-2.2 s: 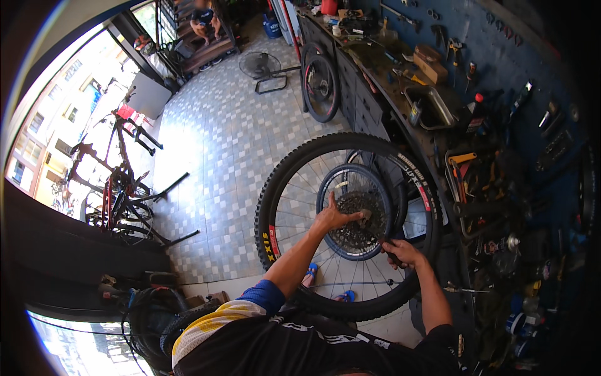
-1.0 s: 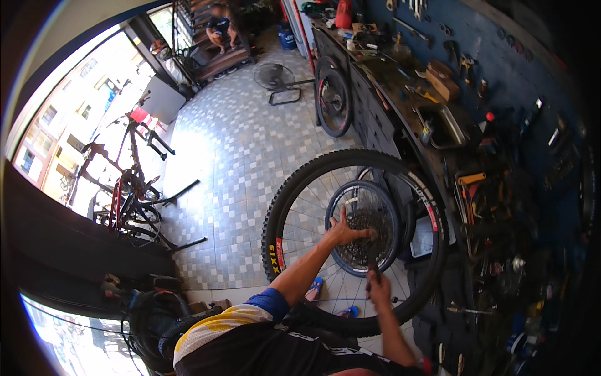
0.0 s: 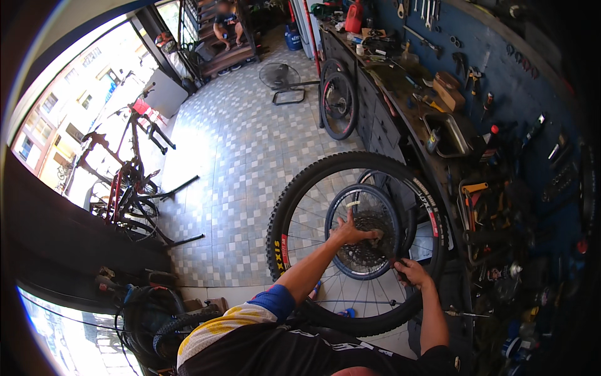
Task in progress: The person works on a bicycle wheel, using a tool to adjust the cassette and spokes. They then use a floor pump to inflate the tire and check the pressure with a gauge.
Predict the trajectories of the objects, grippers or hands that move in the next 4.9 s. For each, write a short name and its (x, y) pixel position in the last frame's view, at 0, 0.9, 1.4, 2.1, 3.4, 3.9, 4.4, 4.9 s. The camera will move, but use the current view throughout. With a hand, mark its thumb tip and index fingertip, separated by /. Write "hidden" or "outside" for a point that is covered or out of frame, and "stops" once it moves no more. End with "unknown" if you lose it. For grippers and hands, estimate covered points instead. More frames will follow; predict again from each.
dark-handled wrench: (393, 261) (383, 265) (392, 274) (379, 264) (386, 274) (351, 266) (385, 275) (386, 274)
small cassette lockring socket: (377, 234) (370, 238) (384, 246) (377, 234) (382, 245) stops
left hand: (376, 237)/(346, 209) (365, 239)/(343, 211) (380, 248)/(361, 216) (375, 235)/(358, 202) (380, 246)/(360, 212) stops
right hand: (395, 263)/(393, 267) (379, 270)/(385, 270) (387, 280)/(394, 280) (381, 267)/(375, 267) (391, 277)/(386, 286) (355, 271)/(342, 270) (388, 278)/(382, 286) (388, 276)/(381, 286)

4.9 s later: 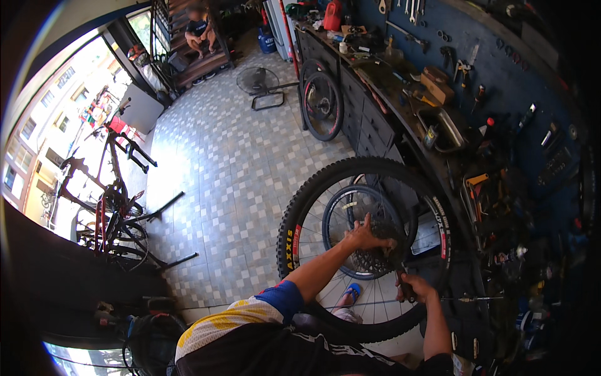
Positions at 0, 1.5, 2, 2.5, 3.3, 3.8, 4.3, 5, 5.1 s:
dark-handled wrench: (400, 272) (401, 270) (401, 269) (398, 269) (395, 270) (387, 271) (403, 274) (492, 212) (483, 206)
small cassette lockring socket: (392, 244) (392, 242) (391, 241) (390, 239) (389, 240) (385, 240) (385, 241) (396, 231) (395, 231)
left hand: (389, 246)/(364, 214) (389, 244)/(365, 213) (390, 243)/(366, 212) (388, 240)/(365, 207) (388, 240)/(364, 209) (381, 241)/(360, 207) (383, 240)/(364, 207) (393, 244)/(394, 231) (397, 237)/(392, 226)
right hand: (403, 274)/(397, 285) (401, 275)/(395, 281) (402, 274)/(398, 280) (399, 271)/(396, 279) (396, 272)/(392, 282) (388, 275)/(381, 283) (405, 284)/(401, 292) (496, 214)/(505, 208) (478, 210)/(489, 200)

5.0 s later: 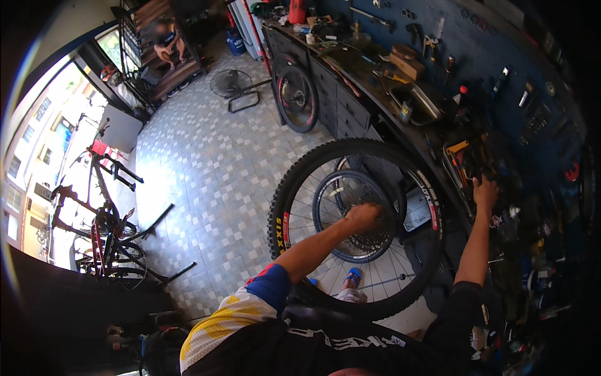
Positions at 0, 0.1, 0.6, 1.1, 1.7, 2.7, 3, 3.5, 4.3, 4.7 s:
knobby Maxxis mountain bike wheel with cassette: (359, 227) (355, 230) (356, 229) (353, 229) (352, 228) (194, 300) (188, 315) (180, 296) (207, 302) (208, 308)
small cassette lockring socket: (379, 211) (378, 210) (410, 201) hidden hidden hidden hidden hidden hidden hidden
left hand: (378, 223)/(377, 211) (380, 216)/(374, 206) (368, 227)/(368, 224) (253, 235)/(261, 247) (278, 220)/(279, 226) (170, 316)/(148, 307) (166, 316)/(151, 314) (159, 297)/(148, 296) (202, 314)/(188, 318) (203, 321)/(192, 330)
right hand: (476, 180)/(485, 173) (457, 178)/(467, 167) (404, 201)/(409, 191) (466, 184)/(477, 175) (424, 271)/(419, 278) (328, 310)/(328, 305) (378, 328)/(384, 332) (323, 322)/(322, 316) (310, 243)/(312, 242) (282, 242)/(285, 240)

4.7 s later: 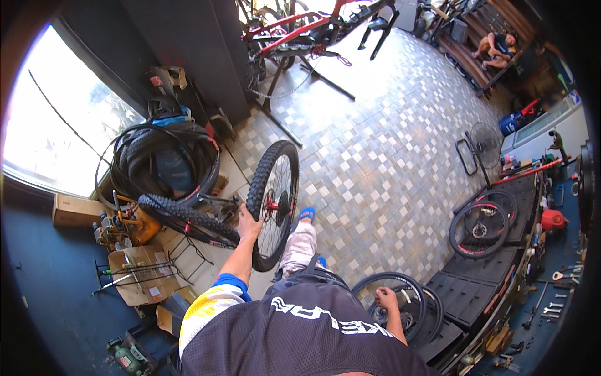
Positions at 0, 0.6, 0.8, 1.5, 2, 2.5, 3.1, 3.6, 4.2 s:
knobby Maxxis mountain bike wheel with cassette: (274, 206) (249, 149) (242, 128) (228, 128) stops
left hand: (262, 218)/(243, 203) (240, 135)/(225, 124) (233, 126)/(218, 114) (272, 186)/(269, 184) (216, 287)/(219, 292) (207, 255)/(228, 257) (209, 272)/(263, 288) (298, 336)/(311, 323) outside/(300, 375)
right hand: (376, 289)/(376, 288) (396, 214)/(396, 215) (386, 224)/(388, 225) (375, 246)/(374, 245) (357, 301)/(356, 310) (339, 311)/(352, 295) (274, 322)/(294, 316) outside outside

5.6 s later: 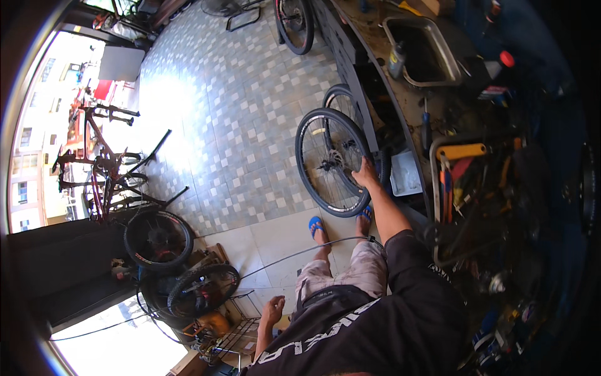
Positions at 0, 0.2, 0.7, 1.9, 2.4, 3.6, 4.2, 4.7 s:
slim black bicycle wheel with disc rotor: (334, 163) (335, 159) (303, 169) (291, 115) (304, 69) (310, 58) stops
slim black bicycle wheel with disc rotor: (355, 134) (355, 134) (355, 134) (355, 134) (355, 134) (340, 148) (327, 167) (336, 145)
left hand: (282, 298)/(282, 296) (281, 292)/(282, 291) (234, 261)/(238, 260) (241, 228)/(245, 228) (242, 225)/(245, 228) (236, 223)/(239, 225) (230, 274)/(234, 275) (231, 230)/(235, 232)
right hand: (353, 172)/(365, 155) (357, 159)/(374, 146) (300, 173)/(319, 164) (278, 90)/(290, 82) (307, 83)/(318, 74) (341, 126)/(354, 122) (320, 169)/(330, 168) (332, 135)/(347, 128)

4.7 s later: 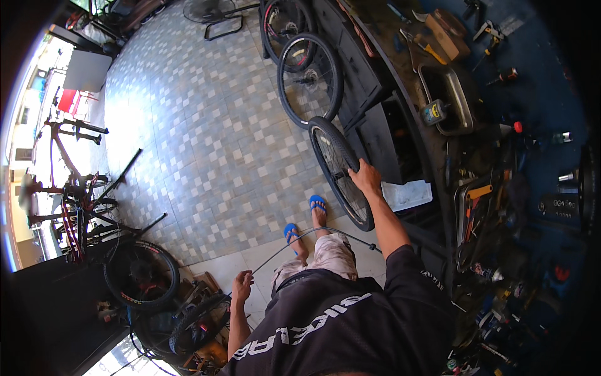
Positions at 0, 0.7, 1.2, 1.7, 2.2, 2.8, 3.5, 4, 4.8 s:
slim black bicycle wheel with disc rotor: (341, 174) (349, 169) (355, 174) stops
metal air blow gun with long nozzle: (446, 299) (446, 299) (446, 299) (445, 299) (458, 315) (462, 367) (477, 330) hidden hidden
thin black air hose: (371, 246) (371, 246) (371, 246) (372, 261) (382, 272) (374, 280) (372, 232) (365, 230) (372, 236)
left hand: (249, 272)/(251, 272) (260, 273)/(261, 272) (264, 300)/(265, 298) (284, 252)/(286, 250) (390, 303)/(393, 295) (405, 318)/(403, 305) (403, 275)/(399, 264) (397, 259)/(391, 252) (405, 262)/(399, 254)
right hand: (349, 170)/(361, 161) (351, 190)/(368, 173) (364, 292)/(377, 284) (416, 270)/(424, 270) (427, 279)/(420, 281) (440, 304)/(433, 301) (465, 255)/(461, 250) (517, 205)/(522, 202) (557, 262)/(561, 260)

